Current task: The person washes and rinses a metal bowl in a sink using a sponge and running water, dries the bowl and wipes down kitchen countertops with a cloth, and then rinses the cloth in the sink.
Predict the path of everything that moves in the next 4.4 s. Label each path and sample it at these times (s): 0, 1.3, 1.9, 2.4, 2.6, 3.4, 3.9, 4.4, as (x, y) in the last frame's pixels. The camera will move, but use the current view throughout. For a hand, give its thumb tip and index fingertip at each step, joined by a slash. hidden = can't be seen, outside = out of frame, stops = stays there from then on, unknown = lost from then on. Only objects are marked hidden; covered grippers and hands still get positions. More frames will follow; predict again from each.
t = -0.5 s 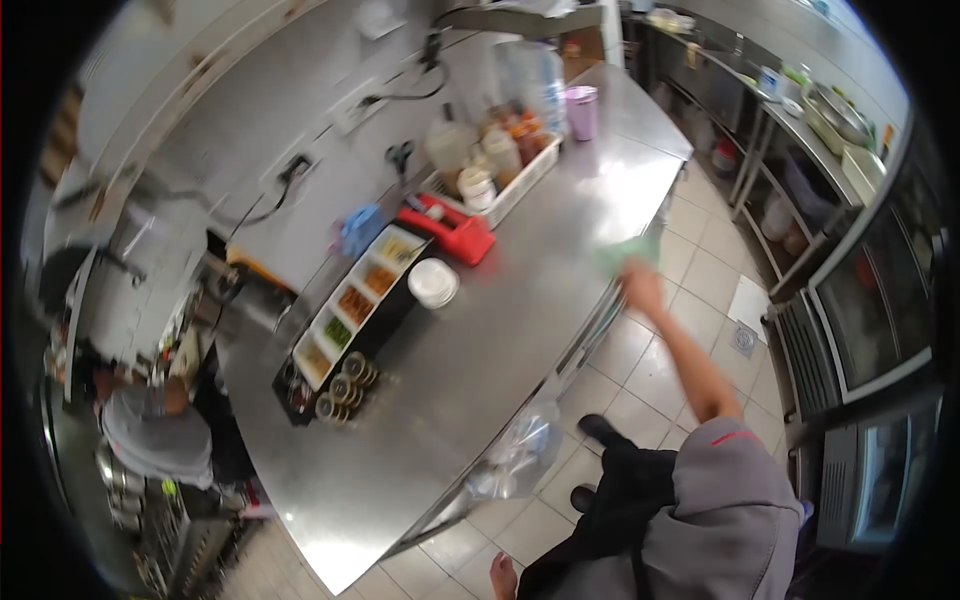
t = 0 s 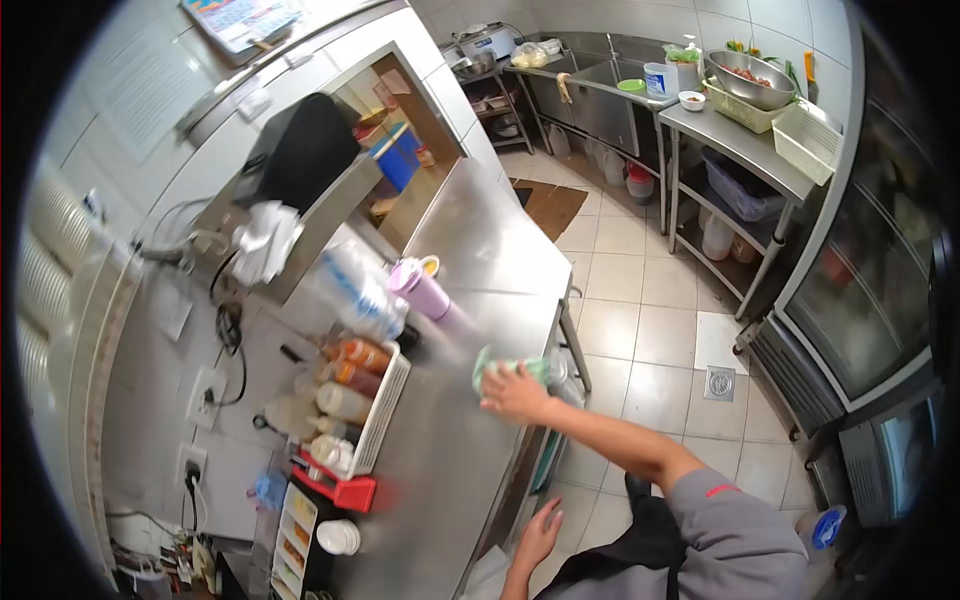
light green cloth: (509, 371) (463, 175) (430, 170) (505, 150) (503, 163) (568, 153) (588, 95) (585, 63)
left hand: (560, 516)/(558, 501) (521, 217)/(521, 222) (524, 219)/(521, 226) (515, 218)/(512, 224) (523, 234)/(522, 240) (561, 156)/(563, 161) (580, 86)/(580, 88) (576, 58)/(578, 60)
right hand: (488, 399)/(486, 376) (444, 181)/(440, 178) (418, 182)/(415, 178) (498, 147)/(500, 147) (493, 152)/(491, 155) (573, 143)/(567, 153) (593, 93)/(592, 100) (592, 59)/(594, 65)

